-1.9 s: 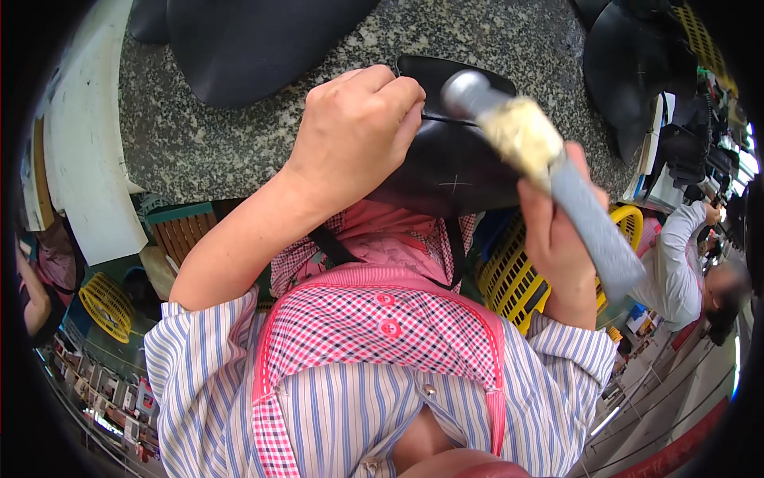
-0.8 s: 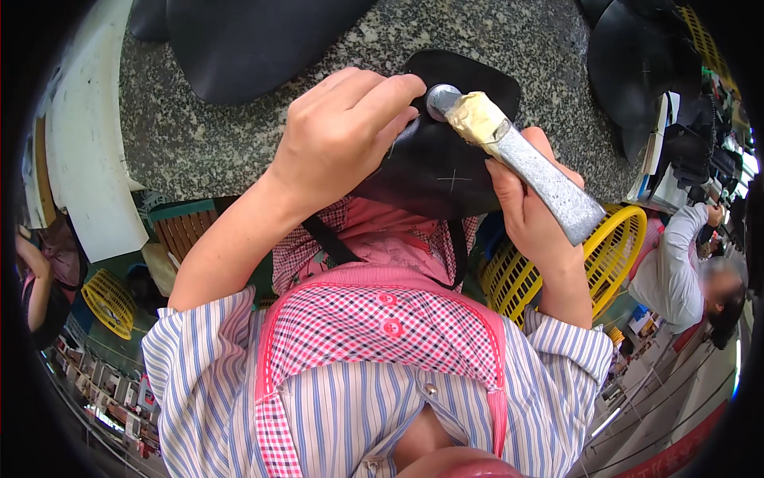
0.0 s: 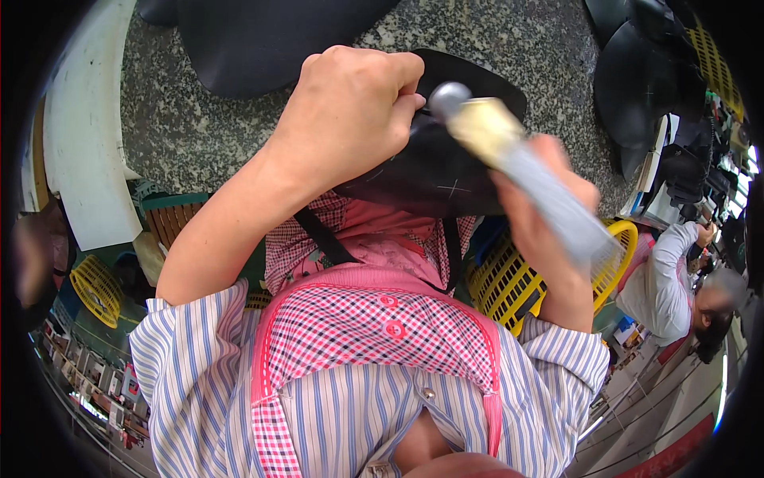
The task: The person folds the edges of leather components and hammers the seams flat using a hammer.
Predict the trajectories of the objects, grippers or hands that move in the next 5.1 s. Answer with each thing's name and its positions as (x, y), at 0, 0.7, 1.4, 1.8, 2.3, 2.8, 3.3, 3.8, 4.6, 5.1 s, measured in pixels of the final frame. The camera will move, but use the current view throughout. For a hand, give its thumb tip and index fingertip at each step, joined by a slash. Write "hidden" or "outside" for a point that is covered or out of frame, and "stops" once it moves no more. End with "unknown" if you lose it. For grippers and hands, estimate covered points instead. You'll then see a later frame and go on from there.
hammer with taped head: (492, 134) (543, 150) (576, 121) (490, 89) (507, 107) (540, 130) (572, 173) (590, 185) stops
black seamed leather piece: (442, 137) (448, 143) (453, 140) (449, 139) (418, 132) (416, 129) (415, 127) (437, 180) (624, 92) (624, 92)
black seamed leather piece: (269, 30) (269, 30) (269, 30) (269, 30) (269, 30) (269, 30) (269, 30) (269, 30) (314, 4) (443, 204)
left hand: (412, 94)/(398, 87) (402, 131)/(446, 36) (407, 144)/outside (405, 144)/outside (396, 141)/outside (389, 137)/(421, 23) (402, 133)/(427, 98) (448, 208)/(468, 211) outside (472, 145)/(479, 93)
right hand: (512, 158)/(520, 154) (512, 164)/(537, 155) (501, 145)/(504, 122) (508, 142)/(505, 123) (501, 159)/(515, 137) (527, 168)/(535, 145) (565, 196)/(579, 194) (521, 229)/(575, 150) outside (494, 158)/(486, 138)

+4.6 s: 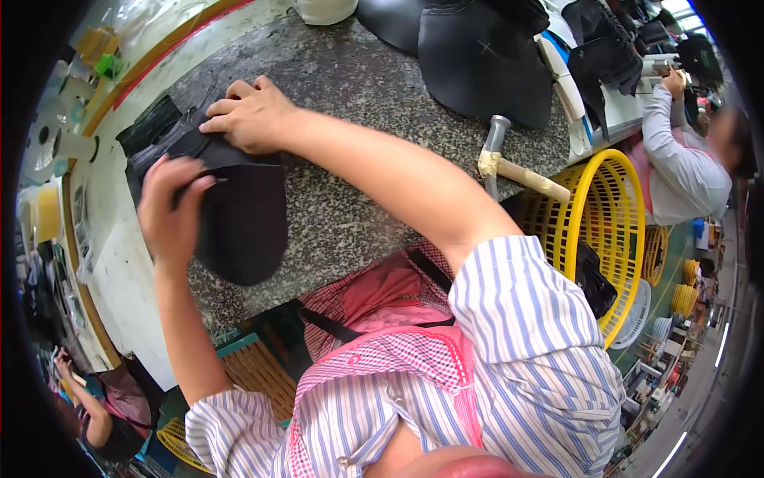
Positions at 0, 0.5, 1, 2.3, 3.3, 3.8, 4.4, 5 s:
hammer with taped head: (504, 168) (504, 168) (504, 168) (505, 164) (437, 224) (432, 190) (408, 179) (395, 196)
black seamed leather piece: (233, 197) (363, 269) (356, 252) (392, 235) (385, 238) (379, 233) (378, 228) (369, 228)
left hand: (193, 179)/(181, 174) (335, 230)/(328, 195) (348, 235)/(350, 223) (374, 265)/(367, 233) (353, 233)/(355, 211) (353, 223)/(349, 205) (341, 240)/(344, 224) (337, 236)/(340, 223)
right hand: (229, 132)/(206, 128) (357, 226)/(353, 216) (374, 228)/(375, 219) (521, 184)/(525, 161) (459, 254)/(451, 234) (459, 226)/(456, 209) (429, 206)/(429, 197) (425, 213)/(429, 194)

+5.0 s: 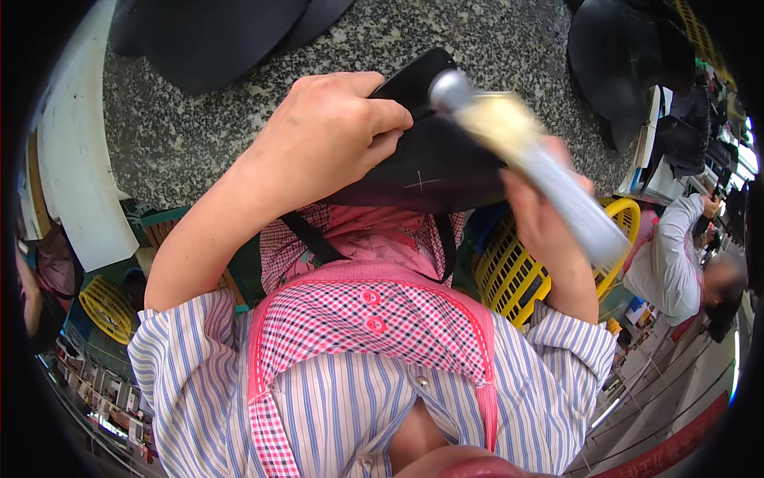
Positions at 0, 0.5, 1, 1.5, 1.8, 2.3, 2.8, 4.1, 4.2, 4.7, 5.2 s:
hammer with taped head: (501, 128) (476, 187) (615, 142) (547, 115) (463, 175) (475, 166) (454, 148) (457, 136) (454, 130) (430, 114) (436, 162)
black seamed leather piece: (424, 137) (429, 146) (428, 131) (430, 133) (428, 138) (413, 137) (408, 134) (393, 132) (391, 134) (397, 134) (400, 135)
left hand: (390, 129)/(406, 117) (357, 173)/(388, 151) (386, 131)/(399, 113) (384, 130)/(395, 113) (375, 141)/(397, 121) (365, 143)/(382, 123) (370, 132)/(386, 115) (350, 136)/(364, 120) (349, 129)/(360, 114) (352, 110)/(359, 100) (349, 119)/(357, 106)
right hand: (513, 165)/(533, 150) (477, 214)/(493, 198) (539, 179)/(545, 156) (518, 159)/(534, 141) (491, 197)/(503, 192) (488, 200)/(502, 186) (490, 183)/(507, 181) (481, 166)/(498, 165) (487, 160)/(500, 157) (469, 158)/(484, 136) (462, 181)/(479, 181)

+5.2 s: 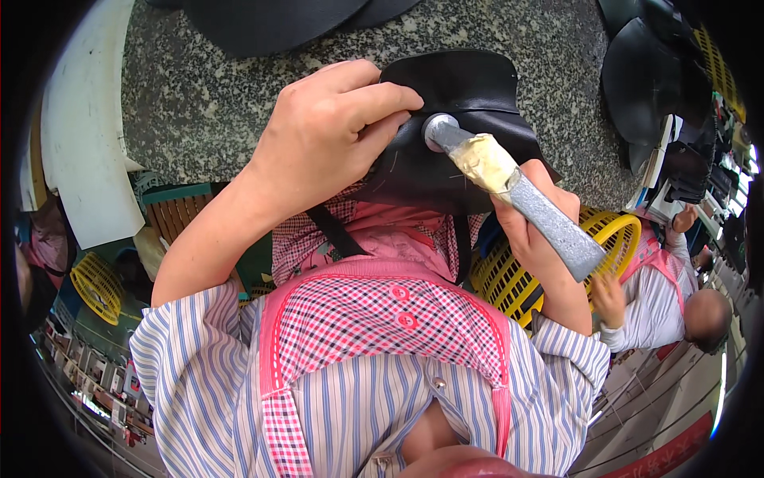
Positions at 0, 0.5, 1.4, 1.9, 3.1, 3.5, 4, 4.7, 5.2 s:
hammer with taped head: (487, 165) (493, 106) (555, 143) (489, 115) (448, 109) (584, 61) (533, 118) (584, 139) (609, 174)
black seamed leather piece: (454, 134) (445, 129) (441, 129) (437, 128) (423, 127) (440, 131) (447, 132) (444, 130) (482, 144)
left hand: (401, 110)/(414, 99) (410, 96)/(406, 84) (395, 90)/(389, 77) (376, 123)/(384, 92) (384, 140)/outside (390, 148)/outside (370, 147)/(394, 103) (385, 127)/(385, 93) (427, 140)/(448, 129)
right hand: (499, 185)/(514, 187) (517, 157)/(537, 151) (527, 149)/(530, 128) (503, 153)/(514, 143) (500, 148)/(505, 124) (501, 144)/(494, 114) (540, 166)/(550, 143) (570, 176)/(586, 171) (521, 191)/(559, 114)

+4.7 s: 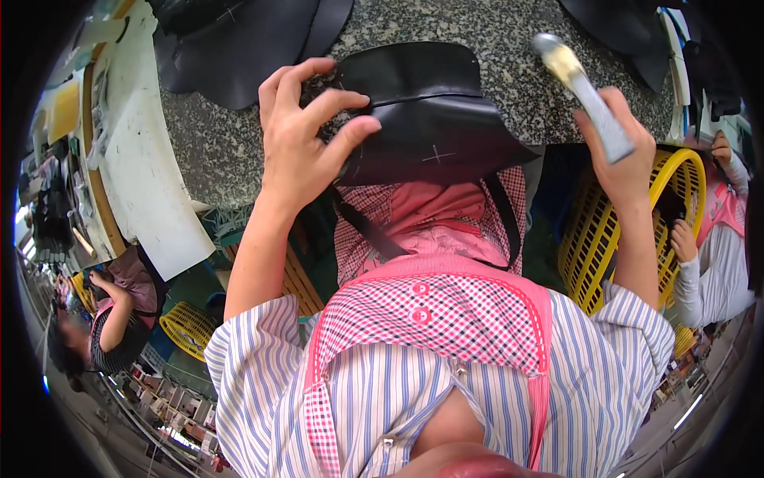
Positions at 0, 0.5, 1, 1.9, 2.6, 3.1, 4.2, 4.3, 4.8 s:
hammer with taped head: (566, 68) (612, 94) stops
black seamed leather piece: (424, 114) (429, 108) (424, 115) (436, 138) (459, 136) (463, 138) (435, 105) (429, 109) (490, 96)
left hand: (374, 129)/(360, 102) (395, 125)/(401, 108) (371, 107)/(373, 80) (383, 114)/(384, 118) (394, 127)/(396, 126) unknown
right hand: (575, 113)/(589, 101) (507, 140)/(516, 53) (479, 124)/(477, 66) (500, 99)/(490, 102) (515, 94)/(499, 95) (513, 95)/(493, 95) (500, 111)/(495, 73) (481, 109)/(489, 93) (584, 49)/(598, 47)

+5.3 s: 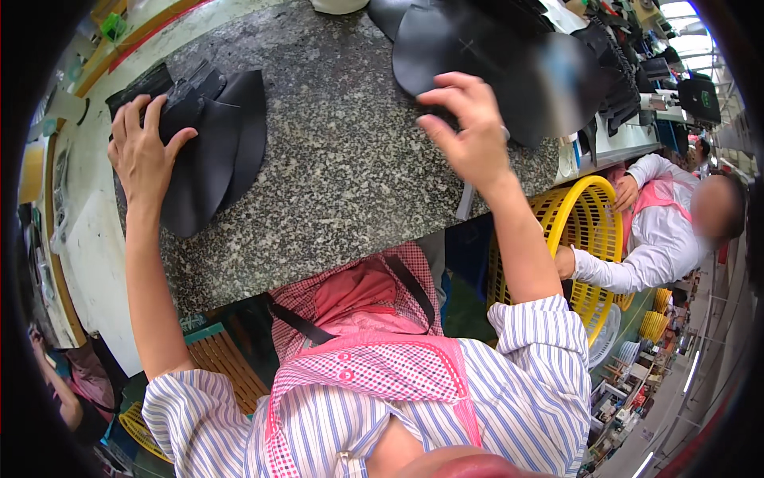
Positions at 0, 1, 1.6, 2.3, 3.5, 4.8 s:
hammer with taped head: (475, 179) (475, 179) (459, 229) (410, 258) (453, 208) (414, 218)
black seamed leather piece: (191, 155) (348, 247) (357, 253) (352, 249) (361, 241) (351, 240)
left hand: (178, 132)/(158, 98) (348, 263)/(346, 182) (337, 245)/(331, 229) (323, 253)/(325, 230) (336, 236)/(326, 213) (314, 245)/(317, 231)
right hand: (423, 122)/(428, 101) (372, 145)/(361, 113) (458, 252)/(454, 234) (418, 276)/(406, 262) (408, 228)/(405, 209) (404, 238)/(403, 228)

